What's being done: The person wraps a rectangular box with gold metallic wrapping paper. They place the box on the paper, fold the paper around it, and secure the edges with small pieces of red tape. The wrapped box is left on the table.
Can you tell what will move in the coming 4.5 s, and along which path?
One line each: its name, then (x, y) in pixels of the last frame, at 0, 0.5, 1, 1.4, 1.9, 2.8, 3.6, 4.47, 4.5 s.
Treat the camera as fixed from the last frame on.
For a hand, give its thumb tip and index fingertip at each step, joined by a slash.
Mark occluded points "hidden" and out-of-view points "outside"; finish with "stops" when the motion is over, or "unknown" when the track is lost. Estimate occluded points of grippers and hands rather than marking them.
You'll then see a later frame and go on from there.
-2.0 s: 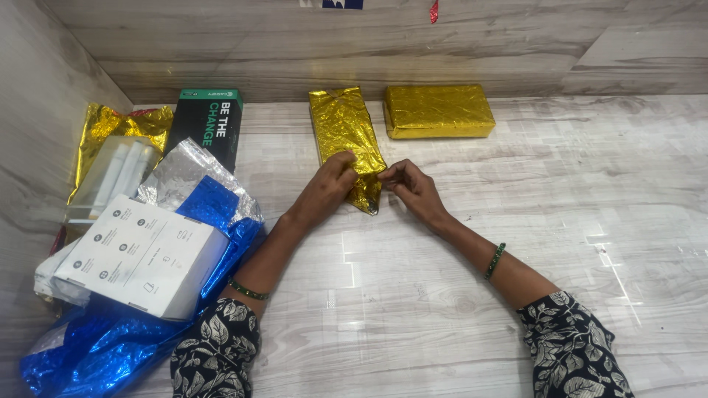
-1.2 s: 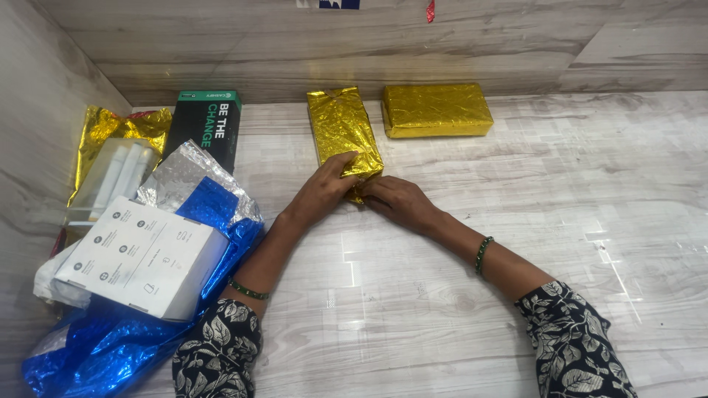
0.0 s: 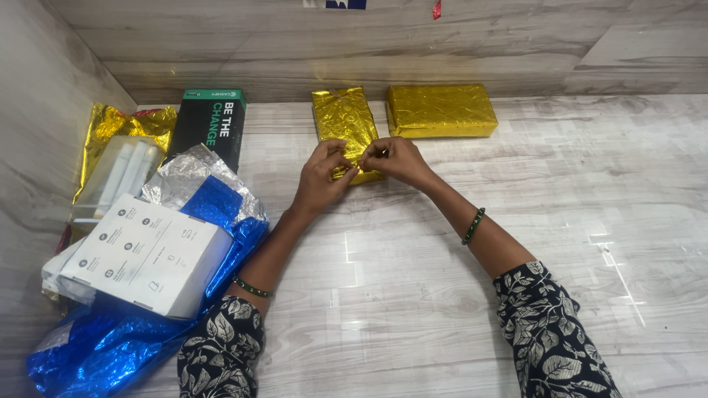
small piece of clear tape: hidden hidden hidden hidden hidden (421, 67) (357, 154) (346, 143) (346, 143)
right hand: (365, 165)/(366, 164) (361, 163)/(365, 165) (359, 163)/(366, 161) (365, 152)/(367, 147) (455, 44)/(471, 33) (439, 56)/(433, 53) (362, 160)/(355, 147) (349, 145)/(340, 137) (349, 145)/(340, 136)

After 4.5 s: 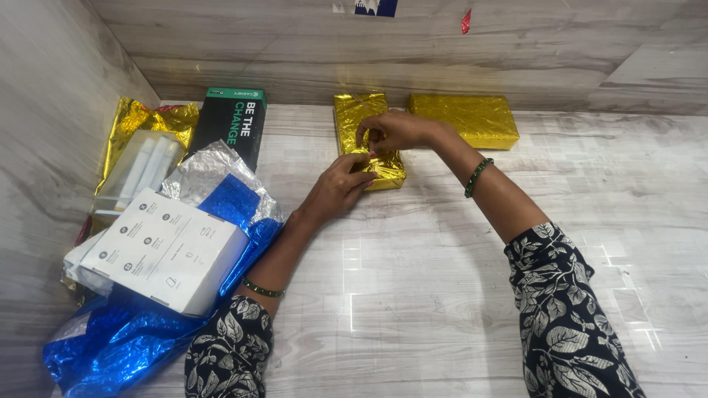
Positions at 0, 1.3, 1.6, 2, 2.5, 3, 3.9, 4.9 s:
box wrapped in gold foil paper: (367, 140) (365, 140) (366, 140) (365, 140) (356, 140) (336, 126) (330, 124) (329, 137)
left hand: (372, 184)/(376, 175) (369, 188)/(373, 176) (371, 186)/(374, 175) (372, 186)/(366, 158) (367, 184)/(340, 147) (314, 157)/(316, 127) (365, 179)/(359, 139) (348, 169)/(344, 167)
right hand: (370, 151)/(361, 142) (401, 158)/(367, 159) (398, 156)/(373, 146) (402, 151)/(399, 124) (381, 195)/(372, 161) (418, 160)/(408, 148) (397, 113)/(392, 110) (395, 168)/(390, 165)

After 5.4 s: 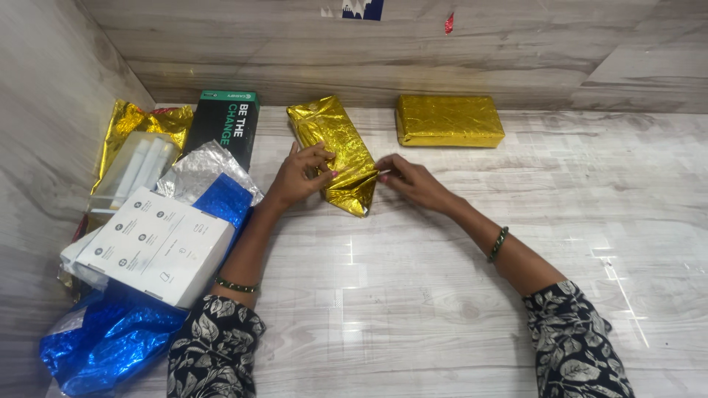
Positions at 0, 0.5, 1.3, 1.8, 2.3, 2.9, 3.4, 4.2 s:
left hand: (337, 174)/(329, 175) (349, 197)/(348, 165) (352, 187)/(346, 183) (352, 188)/(346, 185) (345, 177)/(340, 175) (344, 174)/(336, 164) stops
right hand: (379, 176)/(373, 168) (364, 217)/(362, 206) (366, 185)/(361, 174) (361, 181)/(358, 174) (358, 140)/(355, 141) (365, 155)/(359, 159) (354, 171)/(358, 164) (358, 163)/(348, 147)

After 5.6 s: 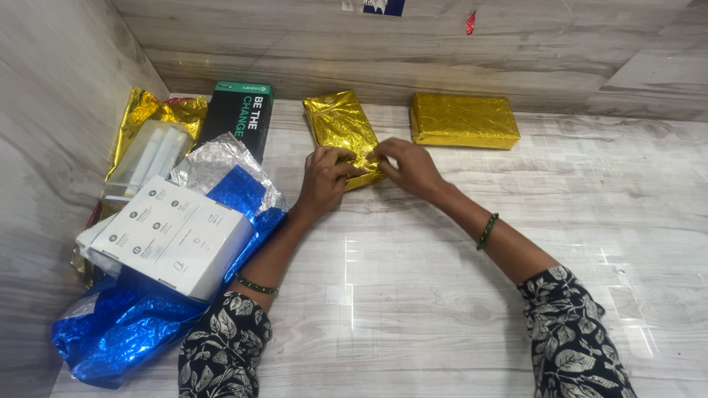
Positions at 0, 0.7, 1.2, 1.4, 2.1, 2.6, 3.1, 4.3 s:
small piece of clear tape: hidden hidden hidden hidden hidden (447, 43) (357, 141) hidden
left hand: (347, 173)/(360, 173) (359, 178)/(356, 170) (356, 174)/(354, 168) (357, 173)/(353, 168) (358, 175)/(353, 171) (358, 175)/(352, 171) (352, 172)/(336, 146) (345, 166)/(337, 147)
right hand: (379, 161)/(374, 158) (417, 98)/(417, 88) (448, 39)/(453, 43) (448, 43)/(453, 46) (449, 43)/(456, 45) (443, 42)/(448, 47) (364, 143)/(362, 141) (368, 165)/(352, 160)

